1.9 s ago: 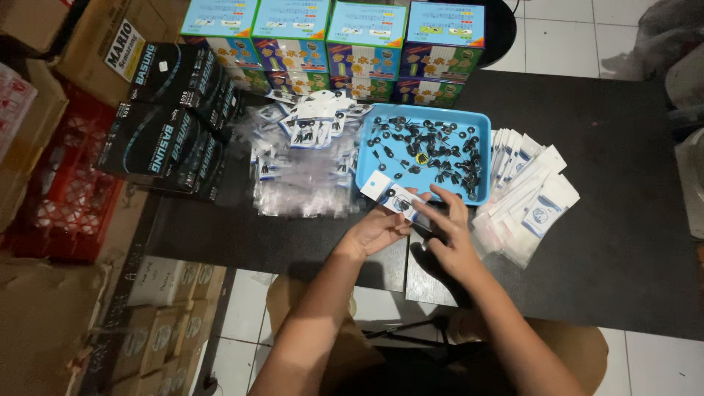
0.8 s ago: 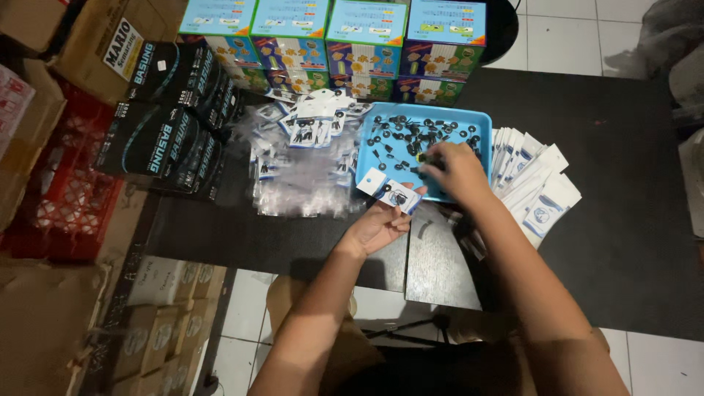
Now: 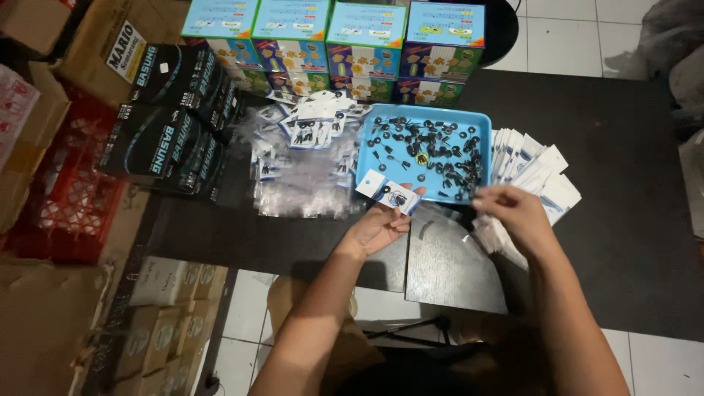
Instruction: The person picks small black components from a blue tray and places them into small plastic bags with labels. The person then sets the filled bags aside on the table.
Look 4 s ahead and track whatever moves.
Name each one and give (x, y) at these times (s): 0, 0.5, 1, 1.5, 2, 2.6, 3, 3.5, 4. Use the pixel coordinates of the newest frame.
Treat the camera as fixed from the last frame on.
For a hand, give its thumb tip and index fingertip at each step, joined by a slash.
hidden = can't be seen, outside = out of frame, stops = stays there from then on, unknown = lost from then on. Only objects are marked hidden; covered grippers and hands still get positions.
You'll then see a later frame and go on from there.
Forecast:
small black components: (475, 198) (439, 218) (438, 220) (424, 208) (421, 213) (415, 215) (412, 207) (414, 214) (411, 205)
right hand: (466, 207)/(473, 192) (436, 222)/(440, 214) (448, 225)/(455, 218) (434, 221)/(443, 226) (425, 224)/(432, 217) (433, 222)/(433, 215) (437, 223)/(438, 218) (426, 223)/(424, 215) (437, 227)/(424, 217)

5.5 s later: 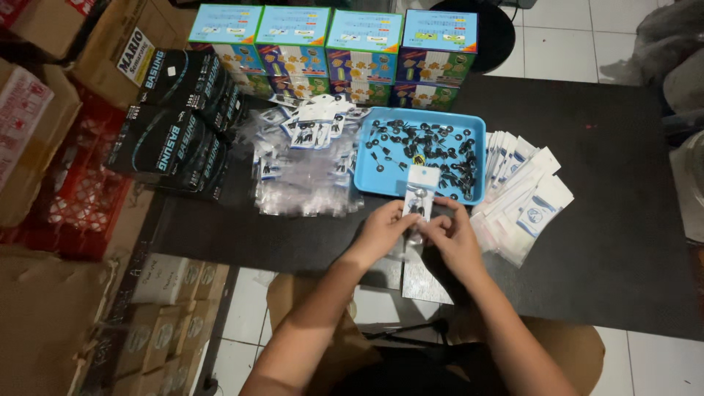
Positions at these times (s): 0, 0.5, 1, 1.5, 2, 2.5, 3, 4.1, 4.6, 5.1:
clear plastic bag with blue-white label: (417, 207) (419, 199) (374, 162) (296, 137) stops
clear plastic bag with blue-white label: (533, 218) (533, 218) (533, 218) (535, 215) (533, 213) (533, 203) (396, 206) (404, 209) (402, 208) (394, 212)
left hand: (417, 216)/(415, 213) (415, 215)/(415, 197) (372, 190)/(373, 168) (306, 152)/(297, 143) (391, 185)/(399, 175) (418, 219)/(418, 210) (404, 196)/(410, 203) (410, 203)/(400, 189) (418, 218)/(405, 188) (421, 227)/(413, 200)
right hand: (422, 225)/(437, 200) (420, 222)/(434, 195) (443, 229)/(448, 208) (527, 223)/(535, 210) (520, 222)/(558, 205) (526, 211)/(545, 209) (408, 230)/(413, 227) (433, 215)/(433, 215) (424, 213)/(421, 215) (425, 214)/(416, 214)

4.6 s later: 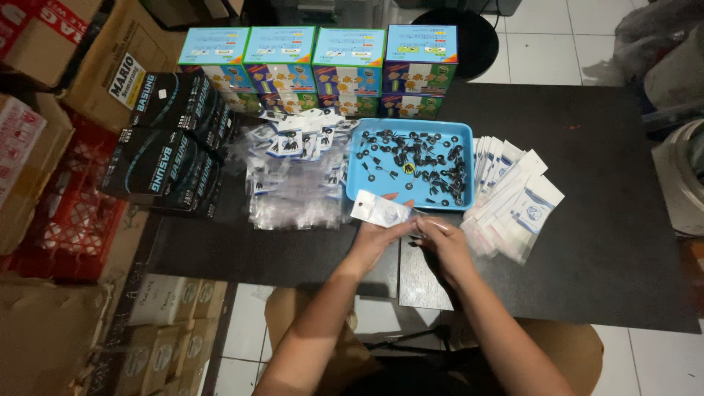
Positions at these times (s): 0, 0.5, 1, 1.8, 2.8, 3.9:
small black components: hidden hidden hidden hidden (397, 177) (390, 215)
left hand: (410, 225)/(396, 196) (414, 234)/(405, 207) (403, 235)/(396, 198) (402, 221)/(398, 198) (386, 215)/(389, 196) (392, 219)/(393, 197)
right hand: (416, 220)/(413, 221) (417, 220)/(408, 221) (434, 212)/(416, 215) (386, 261)/(393, 213) (392, 177)/(400, 173) (411, 227)/(416, 220)

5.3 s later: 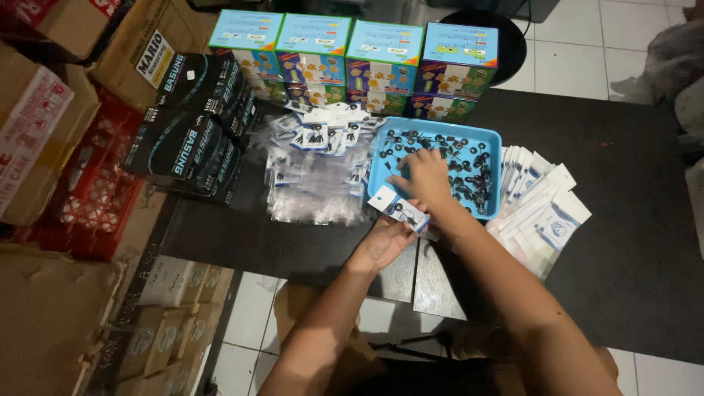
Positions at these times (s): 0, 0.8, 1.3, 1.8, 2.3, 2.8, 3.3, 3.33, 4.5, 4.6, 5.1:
clear plastic bag with blue-white label: (410, 216) (413, 217) (412, 218) (413, 220) (412, 217) (413, 218) (413, 218) (413, 218) (339, 133) (350, 146) (376, 168)
small black components: hidden (408, 173) (484, 237) (421, 222) (415, 224) (413, 224) (413, 220) (413, 220) hidden hidden hidden
left hand: (410, 222)/(416, 200) (411, 222)/(417, 201) (409, 222)/(416, 200) (409, 225)/(416, 202) (407, 224)/(416, 201) (407, 224)/(419, 202) (408, 224)/(419, 201) (408, 223)/(419, 201) (339, 142)/(330, 132) (349, 150)/(342, 141) (378, 167)/(372, 156)
right hand: (391, 180)/(403, 170) (395, 183)/(404, 180) (490, 239)/(499, 233) (440, 231)/(464, 230) (432, 233)/(440, 228) (433, 258)/(441, 231) (435, 255)/(438, 232) (436, 256)/(438, 232) (458, 254)/(466, 245) stops

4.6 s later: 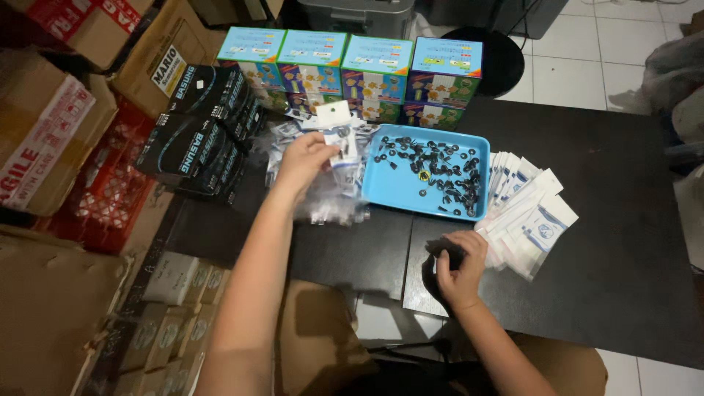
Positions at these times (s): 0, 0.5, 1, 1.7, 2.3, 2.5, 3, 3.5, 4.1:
clear plastic bag with blue-white label: (341, 146) (365, 167) (363, 186) (351, 181) (348, 180) (347, 189) (304, 149) (299, 156) (299, 156)
left hand: (340, 150)/(334, 142) (367, 165)/(362, 156) (369, 179)/(361, 155) (356, 171)/(348, 154) (348, 170)/(339, 151) (353, 176)/(346, 159) (303, 135)/(296, 126) (348, 163)/(331, 133) (410, 222)/(422, 211)
right hand: (443, 249)/(450, 240) (445, 247)/(450, 239) (444, 246)/(451, 239) (447, 247)/(452, 239) (448, 245)/(452, 236) (451, 246)/(456, 237) (451, 244)/(455, 236) (455, 243)/(458, 233) (520, 231)/(559, 231)

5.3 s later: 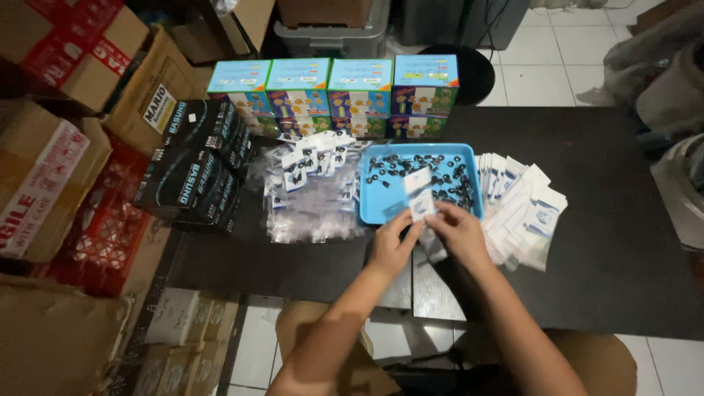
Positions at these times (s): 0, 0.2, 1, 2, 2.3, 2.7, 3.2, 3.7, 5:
clear plastic bag with blue-white label: (422, 206) (407, 212) (398, 223) (404, 226) (408, 223) (399, 221) (394, 211) (386, 210) (402, 224)
left hand: (426, 223)/(424, 211) (406, 209)/(407, 207) (396, 213)/(390, 214) (403, 220)/(399, 215) (410, 223)/(412, 214) (407, 236)/(401, 204) (391, 217)/(392, 198) (387, 218)/(388, 196) (404, 237)/(406, 208)
right hand: (421, 219)/(429, 204) (417, 231)/(423, 205) (424, 243)/(428, 241) (423, 237)/(418, 233) (426, 228)/(408, 226) (427, 228)/(400, 223) (446, 246)/(417, 232) (416, 200)/(435, 191) (436, 238)/(442, 234)

